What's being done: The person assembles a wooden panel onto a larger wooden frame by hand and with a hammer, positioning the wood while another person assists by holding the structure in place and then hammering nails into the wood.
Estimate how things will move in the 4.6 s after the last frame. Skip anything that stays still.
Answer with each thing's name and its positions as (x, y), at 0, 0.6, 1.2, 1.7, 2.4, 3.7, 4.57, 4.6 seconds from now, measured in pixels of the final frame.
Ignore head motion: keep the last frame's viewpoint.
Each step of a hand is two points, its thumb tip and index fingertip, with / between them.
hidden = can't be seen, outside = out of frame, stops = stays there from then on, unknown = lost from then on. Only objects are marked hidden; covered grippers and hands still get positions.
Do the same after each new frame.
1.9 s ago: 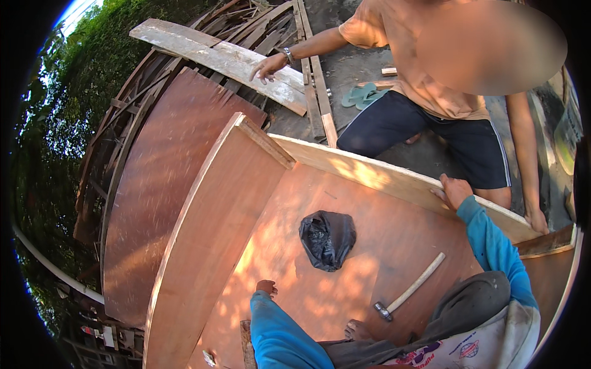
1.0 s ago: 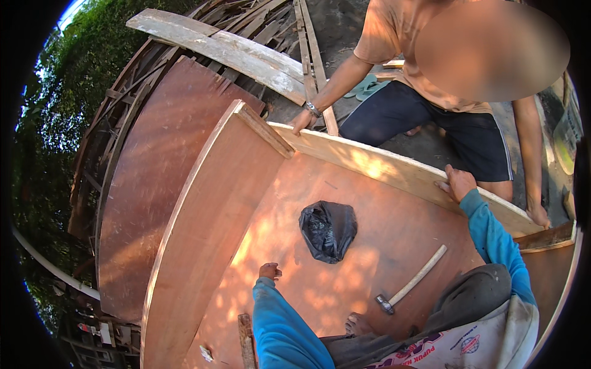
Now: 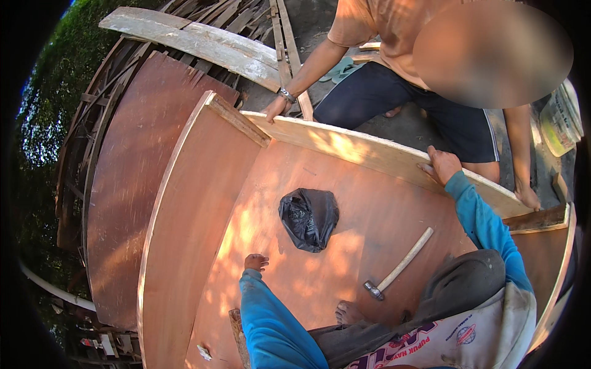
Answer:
ball-peen hammer with pale wooden handle: (398, 269) (398, 269) (398, 269) (398, 269) (398, 269) (399, 271) (362, 139) (357, 134)
long pale wooden panel: (388, 160) (392, 159) (388, 159) (390, 159) (388, 159) (298, 122) stops
left hand: (263, 257)/(262, 256) (263, 250)/(265, 250) (263, 251)/(264, 250) (266, 254)/(266, 252) (245, 167)/(247, 168) (299, 205)/(300, 207) (163, 192)/(163, 192) (161, 194)/(161, 194)
right hand: (423, 165)/(435, 157) (423, 165)/(435, 157) (422, 166)/(435, 157) (425, 165)/(437, 157) (424, 167)/(435, 158) (403, 288)/(393, 279) (378, 152)/(386, 154) (373, 146)/(383, 150)

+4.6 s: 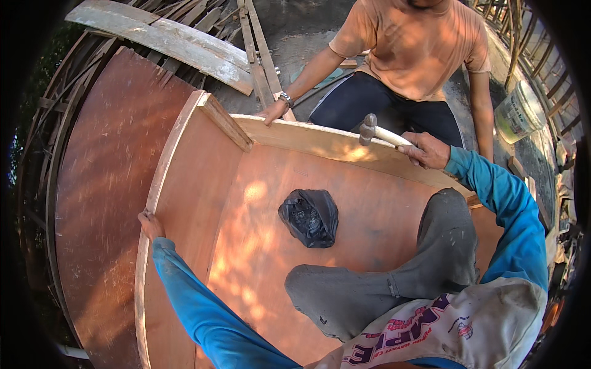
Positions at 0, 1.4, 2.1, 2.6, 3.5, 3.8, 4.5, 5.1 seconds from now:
ball-peen hammer with pale wooden handle: (395, 140) (284, 149) (284, 146) (282, 147) (290, 155) (288, 143) (285, 135) (283, 137)
small metal nail: hidden (254, 111) (254, 115) (250, 141) (251, 147) hidden hidden hidden
left hand: (148, 210)/(147, 211) (250, 115)/(249, 113) (249, 117)/(248, 116) (252, 137)/(251, 139) (253, 145)/(253, 146) stops
right hand: (402, 149)/(403, 151) (265, 141)/(266, 146) (268, 137)/(272, 143) (267, 137)/(272, 144) (279, 142)/(281, 149) (277, 128)/(279, 137) (273, 120)/(274, 130) (270, 122)/(272, 131)

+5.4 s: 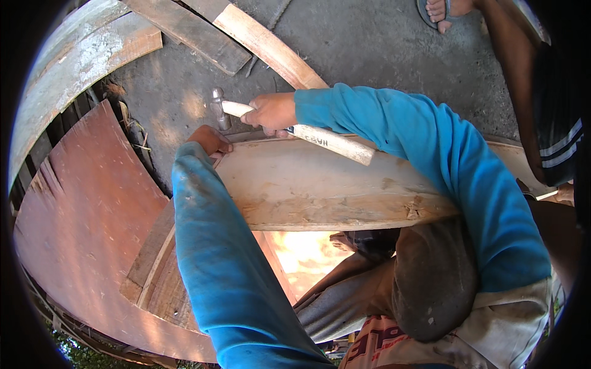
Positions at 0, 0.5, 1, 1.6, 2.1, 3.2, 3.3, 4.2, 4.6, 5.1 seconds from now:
ball-peen hammer with pale wooden handle: (286, 126) (292, 110) (293, 122) (281, 111) (292, 121) hidden hidden (346, 122) stops
long pale wooden panel: (356, 187) (346, 187) (345, 182) (340, 184) (352, 182) (329, 159) (330, 159) (341, 178) (350, 180) (350, 180)
left hand: (228, 149)/(229, 144) (305, 221)/(280, 190) (284, 216)/(279, 187) (285, 214)/(278, 190) (287, 212)/(277, 190) (292, 190)/(281, 179) (292, 190)/(280, 177) (288, 212)/(282, 189) outside outside
right hand: (243, 123)/(258, 126) (263, 112)/(269, 113) (258, 125)/(273, 126) (246, 108)/(258, 112) (254, 127)/(266, 124) (337, 76)/(330, 72) (338, 74)/(330, 71) (320, 129)/(323, 120) (320, 130)/(321, 114) (320, 132)/(321, 116)

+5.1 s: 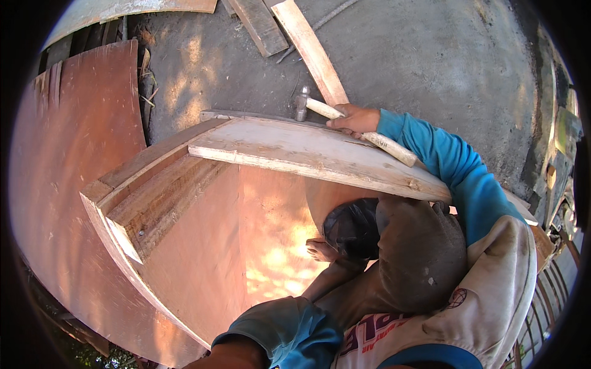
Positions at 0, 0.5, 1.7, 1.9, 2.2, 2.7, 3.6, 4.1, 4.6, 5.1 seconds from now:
ball-peen hammer with pale wooden handle: (354, 125) (354, 124) (310, 74) (306, 103) (308, 79) (317, 80) (301, 89) (308, 122) (308, 106) (312, 92)
right hand: (327, 127)/(328, 117) (330, 127)/(332, 121) (283, 64)/(287, 76) (278, 98)/(288, 105) (280, 71)/(288, 82) (294, 67)/(300, 78) (285, 71)/(294, 84) (275, 107)/(288, 116) (275, 97)/(288, 105) (278, 85)/(292, 95)

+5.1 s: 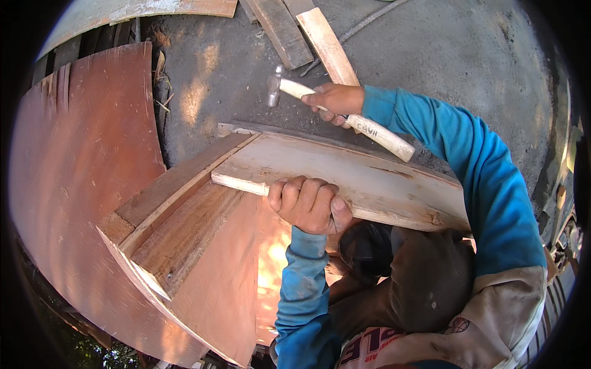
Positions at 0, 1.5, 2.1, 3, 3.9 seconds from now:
ball-peen hammer with pale wooden handle: (336, 112) (352, 152) (346, 153) hidden (361, 125)
left hand: (337, 192)/(332, 191) (133, 281)/(145, 275) (143, 301)/(139, 296) (378, 247)/(375, 244) (374, 248)/(372, 241)
right hand: (301, 102)/(314, 113) (318, 176)/(307, 148) (320, 157)/(328, 148) (349, 108)/(339, 102) (339, 137)/(338, 131)

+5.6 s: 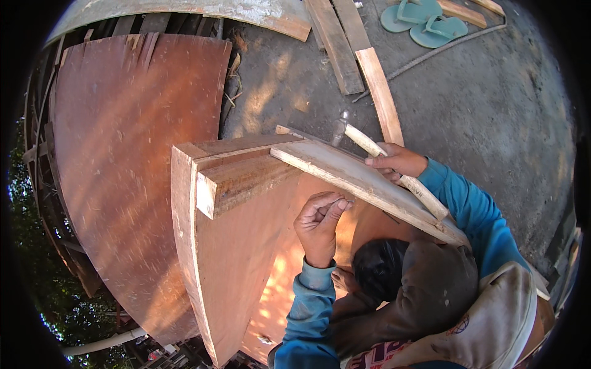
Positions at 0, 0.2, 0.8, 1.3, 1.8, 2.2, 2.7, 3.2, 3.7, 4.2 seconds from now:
ball-peen hammer with pale wooden handle: (388, 161) (379, 149) (372, 125) (372, 150) (370, 147) (374, 149) (374, 151) (390, 138) (392, 141) (381, 140)
small metal nail: (349, 203) (361, 167) (314, 129) hidden hidden hidden hidden (295, 144) stops
left hand: (344, 203)/(340, 198) (359, 176)/(354, 171) (305, 145)/(303, 142) (285, 141)/(284, 141) (277, 140)/(278, 143) (280, 139)/(279, 144) (274, 145)/(272, 143) (165, 196)/(162, 192) (169, 194)/(173, 190) (168, 198)/(168, 193)
right hand: (369, 163)/(372, 163) (372, 164)/(366, 153) (354, 122)/(352, 130) (351, 140)/(347, 148) (347, 134)/(342, 148) (349, 130)/(348, 150) (347, 135)/(345, 151) (391, 148)/(386, 150) (385, 131)/(379, 147) (373, 124)/(371, 141)

